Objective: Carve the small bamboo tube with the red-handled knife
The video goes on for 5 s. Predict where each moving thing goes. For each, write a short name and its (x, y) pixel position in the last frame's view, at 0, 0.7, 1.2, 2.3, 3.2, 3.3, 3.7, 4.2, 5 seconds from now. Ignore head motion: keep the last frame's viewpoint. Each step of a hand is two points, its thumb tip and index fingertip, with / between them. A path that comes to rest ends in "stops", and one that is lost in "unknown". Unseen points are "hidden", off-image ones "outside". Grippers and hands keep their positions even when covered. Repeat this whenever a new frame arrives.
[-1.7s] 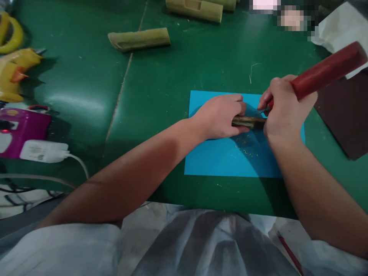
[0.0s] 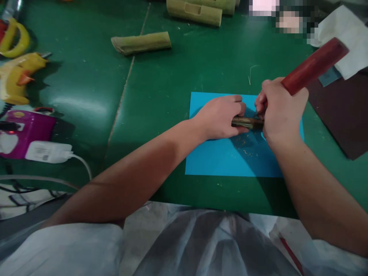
red-handled knife: (302, 76) (300, 77) (299, 78) (307, 93) (309, 85) (308, 86) (303, 85) (303, 81) (300, 83)
right hand: (262, 75)/(266, 100) (255, 77)/(265, 100) (255, 81)/(264, 102) (260, 90)/(265, 112) (265, 89)/(269, 109) (263, 87)/(268, 109) (259, 89)/(265, 105) (258, 87)/(268, 108) (256, 88)/(264, 105)

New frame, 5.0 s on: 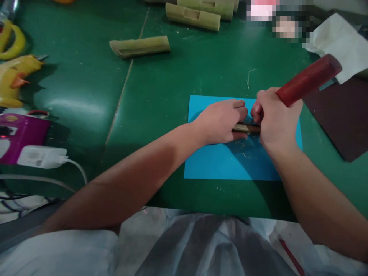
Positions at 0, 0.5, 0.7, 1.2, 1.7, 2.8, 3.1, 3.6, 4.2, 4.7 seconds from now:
right hand: (254, 93)/(262, 110) (258, 89)/(263, 111) (261, 88)/(265, 110) (256, 92)/(262, 111) (258, 95)/(264, 112) (256, 94)/(262, 111) (257, 95)/(262, 111) (257, 96)/(262, 111) (255, 87)/(262, 110) (253, 94)/(261, 111)

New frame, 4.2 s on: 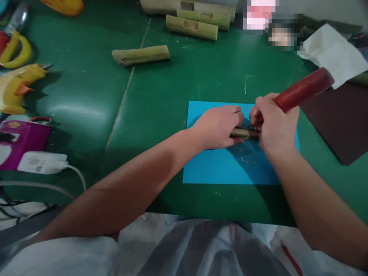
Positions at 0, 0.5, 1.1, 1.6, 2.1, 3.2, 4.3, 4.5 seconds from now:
red-handled knife: (293, 96) (291, 98) (289, 92) (292, 94) (282, 93) (281, 88) (282, 88) (290, 89)
right hand: (251, 93)/(259, 116) (250, 100)/(258, 117) (249, 99)/(261, 120) (255, 97)/(260, 116) (243, 97)/(258, 116) (244, 94)/(259, 112) (247, 101)/(261, 115) (255, 97)/(263, 111)

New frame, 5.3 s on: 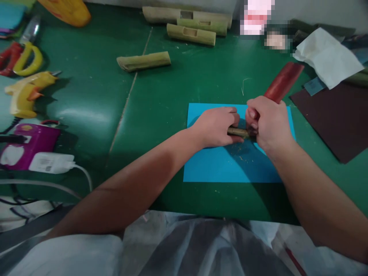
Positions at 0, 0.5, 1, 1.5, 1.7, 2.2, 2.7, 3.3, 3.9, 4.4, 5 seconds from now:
red-handled knife: (278, 90) (282, 90) (288, 100) (289, 109) (289, 109) (288, 102) (285, 102) (288, 97) (284, 98) (285, 98) (280, 98)
right hand: (243, 102)/(255, 116) (247, 102)/(254, 113) (251, 103)/(258, 121) (246, 110)/(256, 126) (245, 111)/(255, 126) (247, 104)/(255, 121) (246, 103)/(254, 120) (250, 101)/(258, 118) (247, 102)/(255, 118) (250, 100)/(257, 118) (243, 105)/(255, 119)

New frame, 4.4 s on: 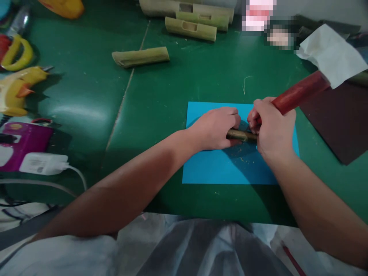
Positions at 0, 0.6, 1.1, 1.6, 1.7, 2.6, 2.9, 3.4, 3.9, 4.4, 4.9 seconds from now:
right hand: (253, 99)/(260, 119) (246, 105)/(257, 119) (251, 101)/(258, 118) (250, 102)/(257, 118) (248, 103)/(257, 117) (252, 102)/(257, 119) (249, 103)/(258, 117) (252, 101)/(258, 119) (248, 104)/(256, 118) (250, 99)/(260, 120) (250, 98)/(257, 118)

